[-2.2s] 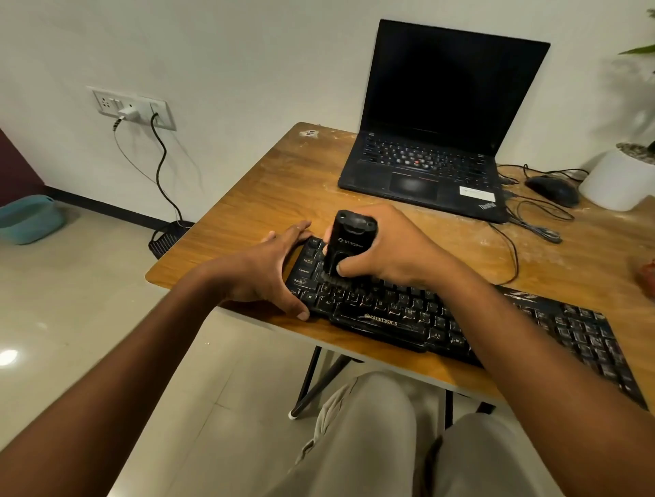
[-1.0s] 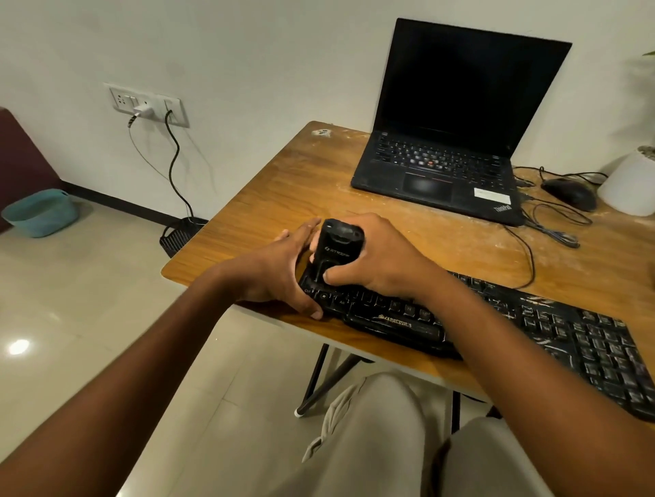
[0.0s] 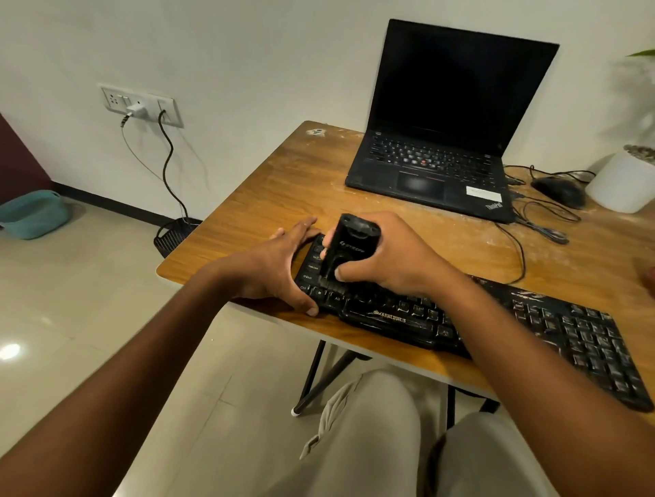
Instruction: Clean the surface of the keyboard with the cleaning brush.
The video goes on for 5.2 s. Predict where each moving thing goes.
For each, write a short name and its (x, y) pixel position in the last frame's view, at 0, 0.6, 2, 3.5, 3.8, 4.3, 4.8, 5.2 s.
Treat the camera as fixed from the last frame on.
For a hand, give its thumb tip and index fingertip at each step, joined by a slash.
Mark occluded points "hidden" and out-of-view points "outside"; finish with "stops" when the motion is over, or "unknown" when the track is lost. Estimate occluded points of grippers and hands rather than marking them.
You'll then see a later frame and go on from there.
black cleaning brush: (349, 251) (366, 253) (404, 258) (314, 249) (367, 263) (371, 270) (361, 273) (322, 257)
left hand: (316, 318)/(319, 217) (316, 318)/(320, 218) (315, 317)/(319, 218) (296, 312)/(321, 234) (295, 313)/(320, 222) (291, 310)/(317, 224) (293, 313)/(318, 224) (294, 313)/(321, 236)
right hand: (340, 275)/(329, 245) (358, 277)/(348, 250) (398, 286)/(386, 258) (302, 276)/(303, 249) (360, 290)/(353, 266) (363, 301)/(354, 272) (355, 303)/(344, 277) (311, 282)/(306, 257)

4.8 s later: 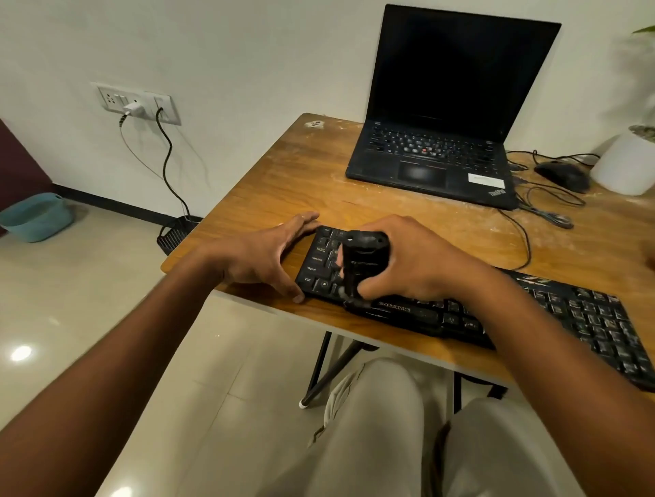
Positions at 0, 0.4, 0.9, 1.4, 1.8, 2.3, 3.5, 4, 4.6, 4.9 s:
black cleaning brush: (364, 262) (325, 248) (345, 252) (436, 209) (399, 217) (422, 209) (427, 221) (441, 220) (418, 216) (411, 212)
left hand: (297, 304)/(320, 216) (298, 305)/(323, 227) (300, 303)/(322, 214) (299, 305)/(323, 214) (315, 308)/(344, 209) (320, 310)/(348, 210) stops
right hand: (359, 293)/(348, 268) (315, 273)/(309, 248) (337, 278)/(329, 250) (419, 235)/(423, 202) (387, 239)/(390, 208) (410, 234)/(414, 203) (419, 245)/(419, 213) (427, 243)/(430, 205) (405, 237)/(406, 206) (401, 233)/(400, 199)

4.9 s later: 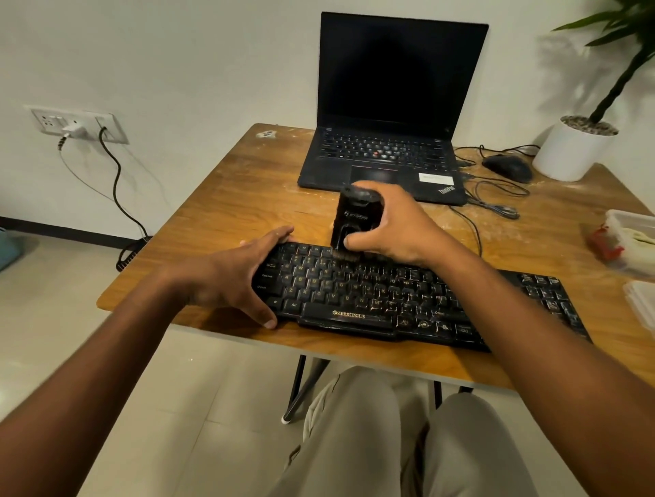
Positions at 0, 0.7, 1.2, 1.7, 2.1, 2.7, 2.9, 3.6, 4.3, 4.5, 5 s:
black cleaning brush: (356, 219) (381, 221) (363, 238) (355, 234) (370, 222) (362, 233) (406, 243) (378, 232) (353, 247) (353, 233) (361, 229)
left hand: (272, 331)/(296, 225) (273, 333)/(298, 224) (289, 328)/(312, 223) stops
right hand: (348, 242)/(344, 207) (367, 242)/(367, 204) (350, 264)/(348, 227) (343, 260)/(344, 223) (359, 246)/(359, 206) (354, 263)/(352, 225) (398, 272)/(384, 237) (369, 259)/(362, 232) (344, 273)/(341, 227) (341, 258)/(340, 208) (348, 253)/(350, 213)

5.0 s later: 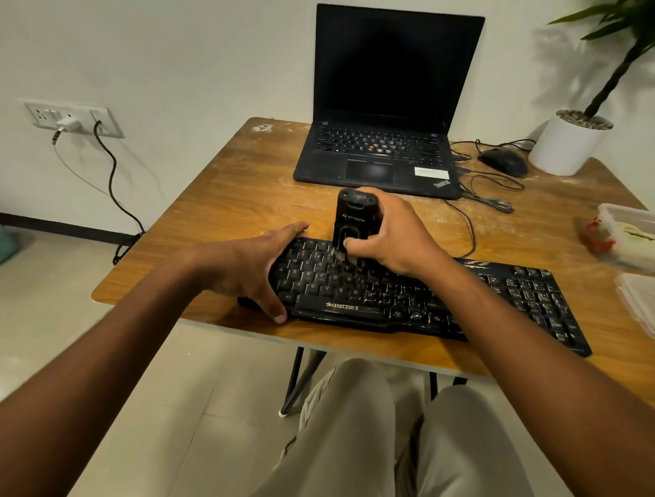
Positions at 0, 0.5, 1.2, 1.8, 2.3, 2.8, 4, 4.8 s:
black cleaning brush: (355, 222) (368, 231) (379, 221) (341, 230) (371, 230) (394, 236) (397, 241) (377, 234)
right hand: (342, 246)/(344, 207) (355, 256)/(355, 213) (364, 244)/(368, 201) (331, 256)/(332, 211) (359, 258)/(353, 210) (380, 262)/(375, 212) (387, 271)/(384, 224) (366, 261)/(364, 222)

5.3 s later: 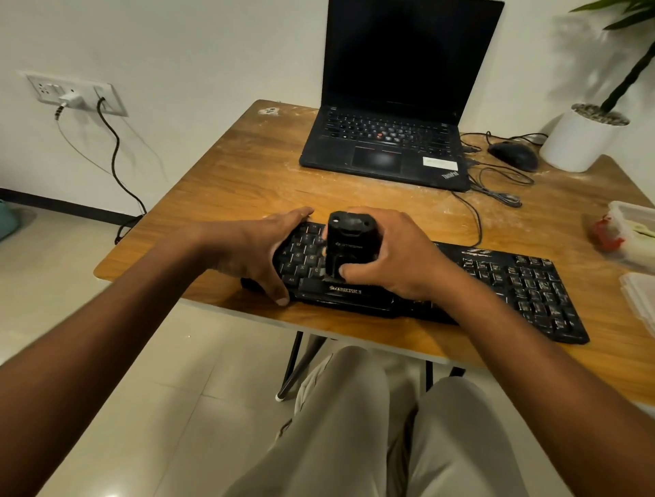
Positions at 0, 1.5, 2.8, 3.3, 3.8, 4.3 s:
black cleaning brush: (351, 246) (377, 225) (353, 260) (340, 261) (361, 259) (325, 291)
right hand: (337, 270)/(328, 231) (364, 254)/(364, 212) (342, 290)/(329, 247) (327, 290)/(316, 245) (348, 287)/(338, 244) (311, 315)/(294, 270)

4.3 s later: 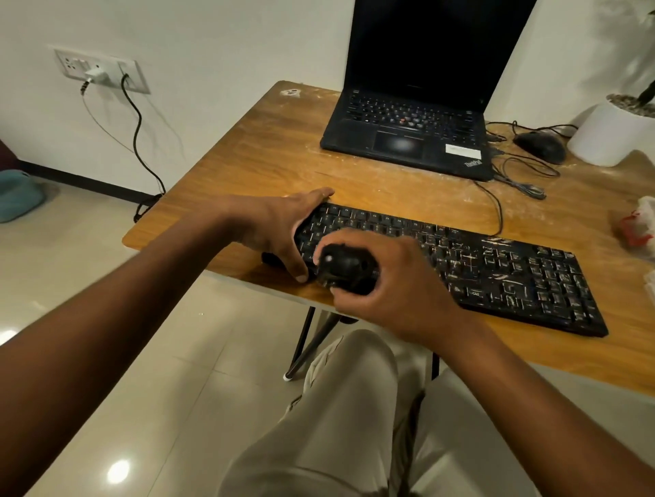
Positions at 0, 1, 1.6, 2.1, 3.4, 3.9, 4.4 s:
black cleaning brush: (346, 268) (414, 290) (394, 276) (373, 282) (432, 224) (468, 233) (461, 201)
left hand: (301, 280)/(332, 186) (301, 277)/(332, 186) (302, 277)/(333, 186) (300, 279)/(333, 187) (321, 280)/(360, 186) (347, 288)/(378, 208) (347, 290)/(378, 210)
right hand: (332, 291)/(317, 247) (397, 318)/(379, 271) (378, 299)/(360, 256) (362, 303)/(344, 257) (408, 249)/(410, 216) (450, 262)/(448, 221) (448, 228)/(444, 190)

